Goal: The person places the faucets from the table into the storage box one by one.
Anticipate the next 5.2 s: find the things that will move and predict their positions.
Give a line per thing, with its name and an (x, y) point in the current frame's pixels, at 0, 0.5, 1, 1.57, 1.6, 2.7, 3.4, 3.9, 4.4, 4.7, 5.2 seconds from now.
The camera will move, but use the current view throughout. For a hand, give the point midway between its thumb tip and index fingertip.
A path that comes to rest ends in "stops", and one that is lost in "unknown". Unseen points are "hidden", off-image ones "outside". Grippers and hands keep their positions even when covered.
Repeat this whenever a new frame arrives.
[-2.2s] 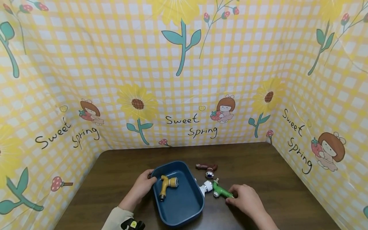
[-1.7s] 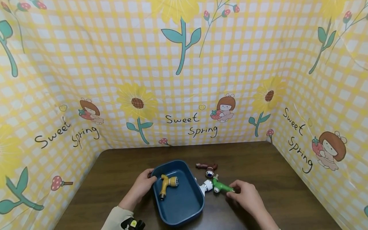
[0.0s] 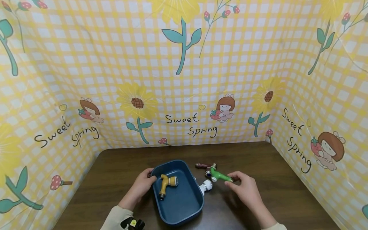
green faucet: (219, 175) (216, 174) (213, 173) (209, 173) (209, 173) (202, 172) (198, 173) (194, 175) (191, 176) (189, 177) (185, 180)
right hand: (220, 178) (217, 176) (213, 175) (210, 174) (210, 174) (203, 173) (200, 174) (197, 174) (193, 175) (190, 175) (186, 178)

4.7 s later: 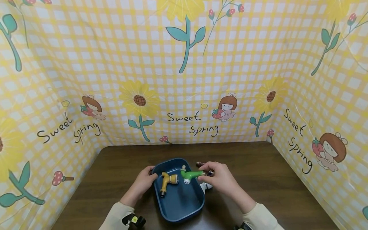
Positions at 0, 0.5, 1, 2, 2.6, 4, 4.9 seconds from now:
green faucet: (190, 175) (186, 178) (182, 180) (178, 185) (176, 189) (173, 195) (172, 199)
right hand: (192, 174) (187, 176) (184, 177) (178, 180) (176, 183) (172, 189) (171, 192)

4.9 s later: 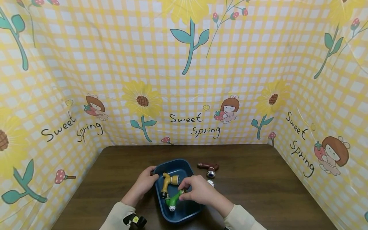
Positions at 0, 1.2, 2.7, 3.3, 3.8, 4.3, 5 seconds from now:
right hand: (173, 193) (171, 197) (171, 198) (171, 199) (171, 200) (171, 202) (174, 201)

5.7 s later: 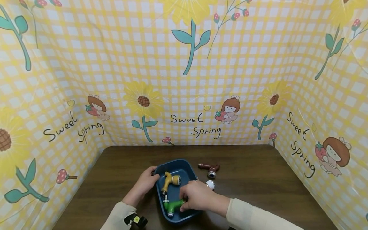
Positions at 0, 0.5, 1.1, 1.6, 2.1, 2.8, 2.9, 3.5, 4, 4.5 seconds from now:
right hand: (174, 204) (174, 205) (176, 205) (178, 202) (181, 195) (186, 190) stops

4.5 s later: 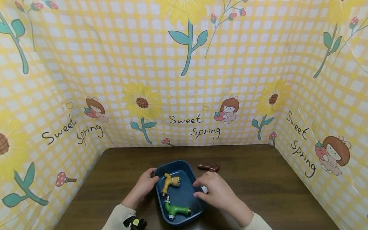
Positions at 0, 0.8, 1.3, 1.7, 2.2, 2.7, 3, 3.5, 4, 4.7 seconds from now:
right hand: (187, 190) (195, 181) (199, 176) (202, 176) (203, 177) (203, 179) (204, 180) (203, 183) stops

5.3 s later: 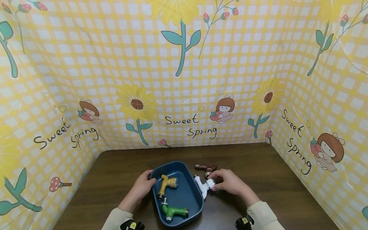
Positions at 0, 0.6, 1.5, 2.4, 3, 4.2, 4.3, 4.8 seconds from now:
white faucet: (205, 187) (207, 182) (206, 174) (198, 169) (191, 168) (182, 172) (182, 173) (179, 176)
right hand: (204, 182) (206, 178) (206, 169) (198, 165) (190, 162) (181, 166) (181, 166) (177, 169)

